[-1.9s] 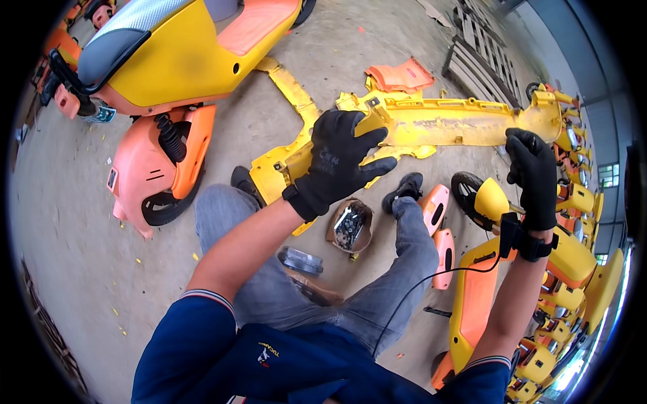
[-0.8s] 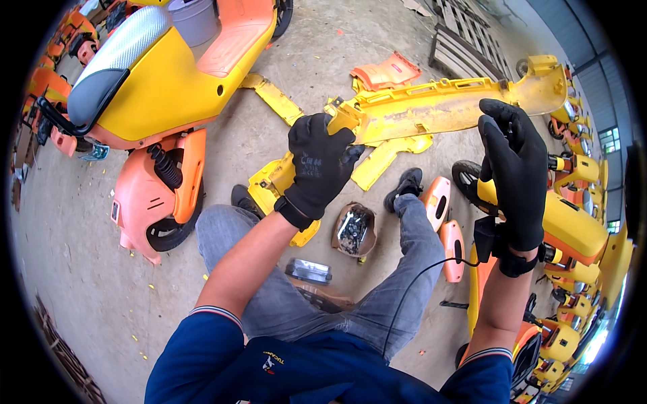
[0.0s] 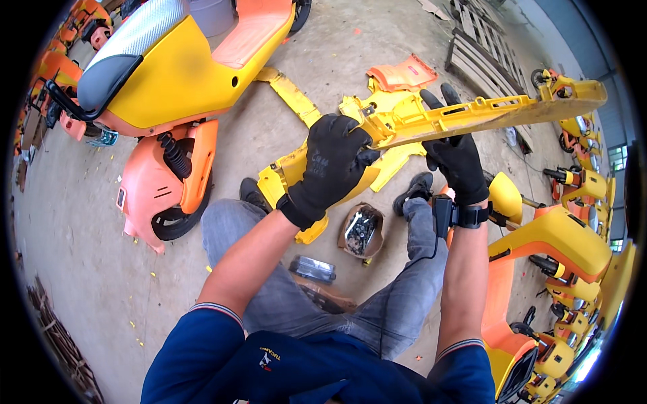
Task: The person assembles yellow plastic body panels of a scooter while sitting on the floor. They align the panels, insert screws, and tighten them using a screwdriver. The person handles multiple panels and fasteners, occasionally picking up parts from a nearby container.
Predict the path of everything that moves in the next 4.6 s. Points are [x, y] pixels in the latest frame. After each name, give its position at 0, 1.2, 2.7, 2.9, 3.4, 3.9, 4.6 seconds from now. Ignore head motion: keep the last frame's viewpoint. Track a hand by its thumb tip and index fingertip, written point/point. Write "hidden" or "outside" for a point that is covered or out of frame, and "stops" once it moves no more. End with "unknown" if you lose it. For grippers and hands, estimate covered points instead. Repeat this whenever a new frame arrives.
long curved yellow plastic panel: [480, 116] [464, 116] [447, 109] [448, 109] [451, 114] [456, 117] [458, 126]
wide yellow panel with oval hole: [301, 167] [345, 187] [333, 196] stops
left hand: [373, 156]/[365, 140] [371, 151]/[359, 110] [373, 145]/[352, 120] [374, 145]/[351, 125] [373, 148]/[353, 125] stops
right hand: [429, 139]/[441, 91] [435, 130]/[433, 137] [404, 140]/[405, 139] [401, 143]/[401, 142] [397, 146]/[405, 140] [400, 150]/[407, 142] [386, 163]/[390, 157]

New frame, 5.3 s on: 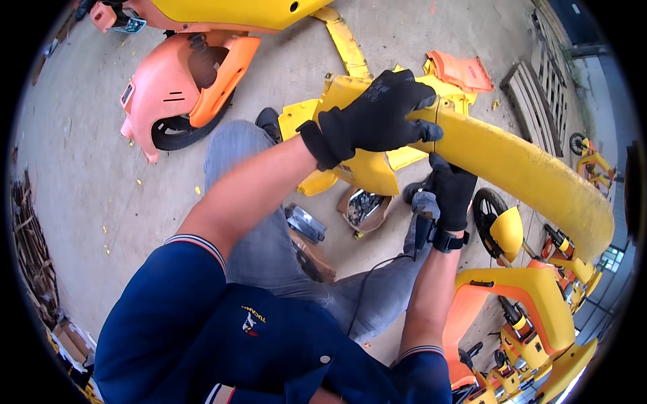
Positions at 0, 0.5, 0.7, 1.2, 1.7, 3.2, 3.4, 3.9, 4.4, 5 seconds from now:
long curved yellow plastic panel: [524, 169] [527, 177] [526, 173] [529, 163] [526, 148] [513, 110] [494, 112] [467, 108] [448, 89] [455, 83]
wide yellow panel with oval hole: [364, 165] [361, 164] [364, 167] [362, 163] [367, 161] [374, 146] [368, 144] [402, 126] [397, 112] [402, 107]
left hand: [430, 140]/[430, 99] [434, 144]/[431, 101] [447, 137]/[437, 99] [446, 126]/[459, 96] [442, 120]/[452, 94] [431, 102]/[423, 72] [432, 98]/[427, 73] [442, 88]/[432, 63] [423, 83]/[413, 59] [424, 81]/[414, 55]
right hand: [433, 153]/[441, 146] [434, 155]/[441, 146] [432, 155]/[439, 147] [425, 149]/[431, 144] [456, 148]/[458, 143] [432, 167]/[426, 165] [392, 196]/[390, 198] [351, 215]/[352, 217] [344, 214]/[344, 214] [346, 212]/[352, 201]

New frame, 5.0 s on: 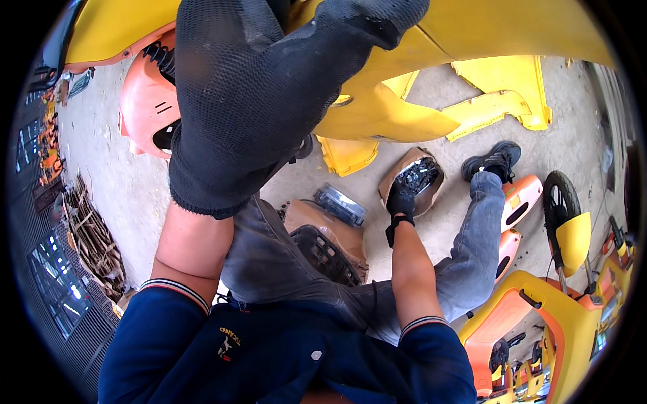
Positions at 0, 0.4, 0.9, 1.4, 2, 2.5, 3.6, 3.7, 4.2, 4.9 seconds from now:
long curved yellow plastic panel: [516, 27] [535, 18] hidden hidden hidden hidden [548, 58] [506, 49] [303, 73] [351, 7]
wide yellow panel with oval hole: [369, 109] [355, 132] [323, 176] [336, 180] [335, 189] [259, 131] [305, 184] [309, 185] [323, 148] [350, 91]
left hand: [415, 29]/outside [422, 13]/outside [408, 52]/outside [415, 63]/outside [430, 75]/[383, 2] [450, 96]/[405, 13] [381, 44]/outside [377, 45]/outside outside outside
right hand: [395, 186]/[403, 173] [398, 184]/[402, 180] [433, 173]/[435, 171] [484, 210]/[504, 179] [479, 251]/[490, 209] [502, 305]/[542, 228] [413, 197]/[413, 197] [415, 198]/[415, 199] [406, 182]/[407, 179] [399, 182]/[409, 174]

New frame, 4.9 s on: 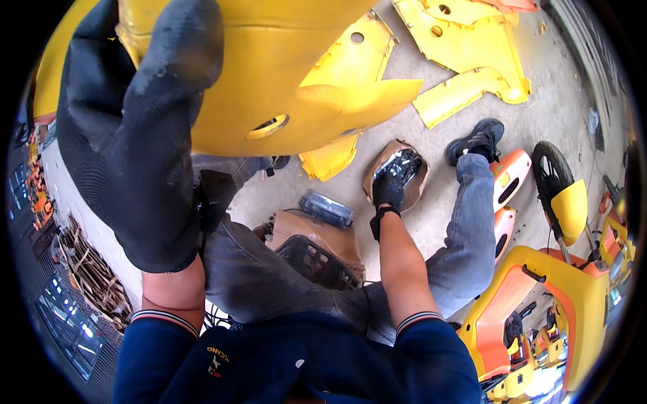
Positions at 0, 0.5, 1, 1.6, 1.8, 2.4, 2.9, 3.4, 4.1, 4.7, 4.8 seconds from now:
long curved yellow plastic panel: [283, 12] outside hidden hidden hidden hidden hidden hidden hidden hidden hidden
wide yellow panel with oval hole: [298, 109] [275, 128] [266, 179] [274, 184] [278, 189] [286, 189] [277, 205] [250, 219] [254, 233] [289, 218] [293, 220]
left hand: [153, 33]/[146, 13] [243, 26]/outside [289, 19]/outside [300, 21]/outside [289, 22]/outside [325, 42]/outside [315, 55]/outside [252, 98]/outside [251, 79]/outside [354, 98]/outside [351, 97]/outside
right hand: [384, 176]/[393, 166] [387, 176]/[392, 173] [406, 172]/[406, 172] [398, 199]/[396, 199] [411, 204]/[417, 206] [448, 234]/[459, 219] [492, 172]/[486, 138] [433, 96]/[430, 77] [392, 127]/[422, 95] [367, 113]/[389, 79] [366, 118]/[383, 80]

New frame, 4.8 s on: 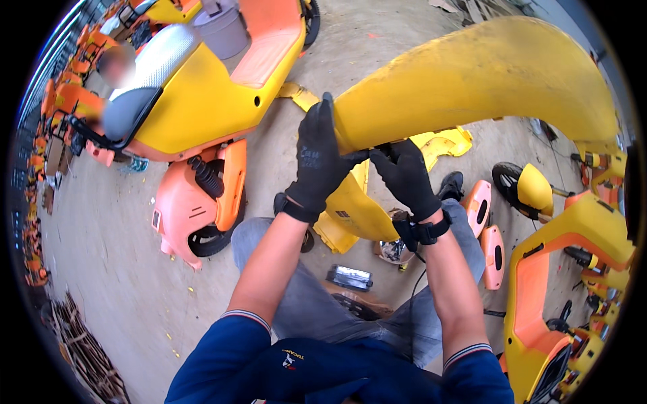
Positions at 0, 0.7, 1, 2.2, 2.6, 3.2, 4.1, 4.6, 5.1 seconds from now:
long curved yellow plastic panel: [475, 76] [387, 77] [376, 77] [362, 85] [361, 91] [361, 94] [357, 93] [359, 101] [361, 102]
wide yellow panel with oval hole: [352, 207] [357, 196] [361, 194] [356, 183] [353, 181] [356, 185] stops
small screw: hidden [380, 132] [382, 135] [367, 143] [364, 144] stops
right hand: [373, 153]/[374, 142] [378, 146]/[369, 141] [374, 157]/[377, 144] [371, 154]/[368, 149] [370, 153]/[370, 149] [367, 149]/[366, 148] stops

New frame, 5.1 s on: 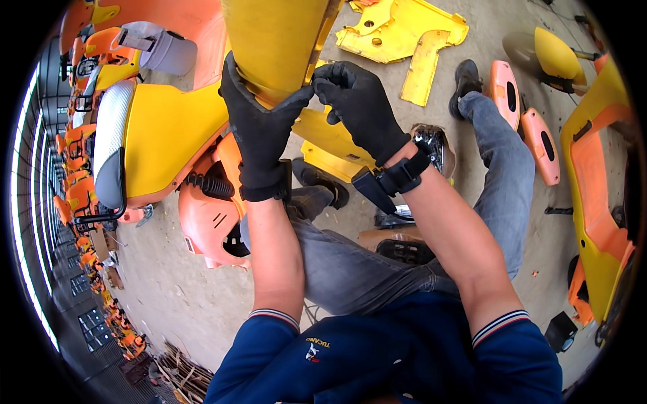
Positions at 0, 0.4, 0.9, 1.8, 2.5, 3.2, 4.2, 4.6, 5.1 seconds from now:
long curved yellow plastic panel: [275, 38] [280, 36] [284, 36] [290, 31] [304, 30] [309, 22] [292, 33] stops
small dark screwdriver: hidden hidden hidden hidden hidden [361, 105] [334, 89] stops
right hand: [318, 83]/[316, 81] [319, 85]/[318, 85] [320, 81]/[323, 88] [322, 86]/[323, 84] [326, 78]/[326, 93] [357, 104]/[352, 113] [340, 105]/[340, 92] [340, 101]/[338, 93] [338, 97]/[337, 89]

